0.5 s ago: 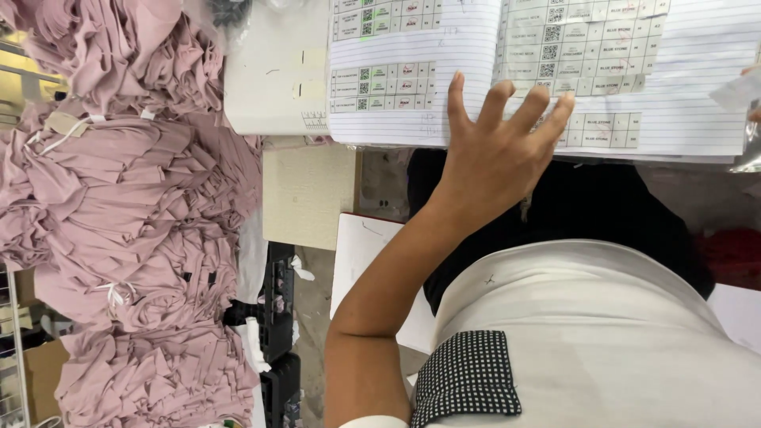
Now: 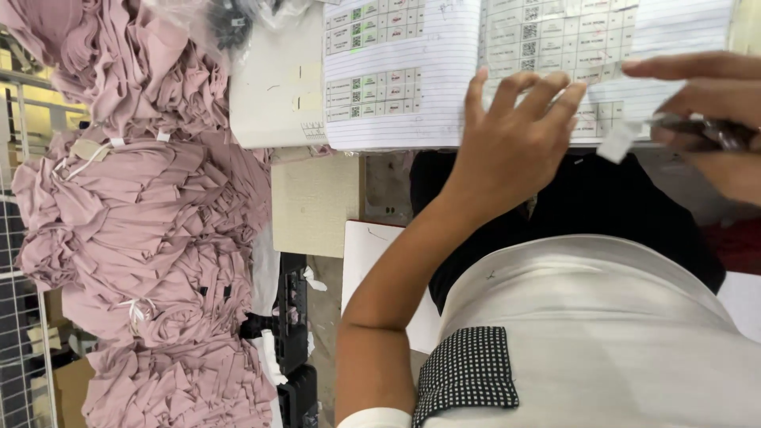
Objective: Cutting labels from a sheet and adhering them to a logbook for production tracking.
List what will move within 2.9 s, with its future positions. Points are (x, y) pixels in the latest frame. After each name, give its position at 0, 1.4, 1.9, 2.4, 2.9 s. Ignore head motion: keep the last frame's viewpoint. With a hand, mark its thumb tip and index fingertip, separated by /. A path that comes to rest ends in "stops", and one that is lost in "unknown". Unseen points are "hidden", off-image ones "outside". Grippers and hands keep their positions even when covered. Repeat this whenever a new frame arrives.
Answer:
black thread snips: (704, 131) (730, 95) (700, 115) (678, 112) (665, 103)
white QR code label strip: (623, 138) (646, 126) (627, 140) (596, 148) (587, 146)
left hand: (568, 121)/(579, 85) (627, 147)/(643, 95) (609, 128)/(607, 119) (580, 136)/(588, 109) (565, 147)/(556, 106)
right hand: (662, 136)/(659, 137) (649, 130)/(642, 162) (617, 151)/(630, 170) (602, 139)/(609, 154) (580, 137)/(597, 139)

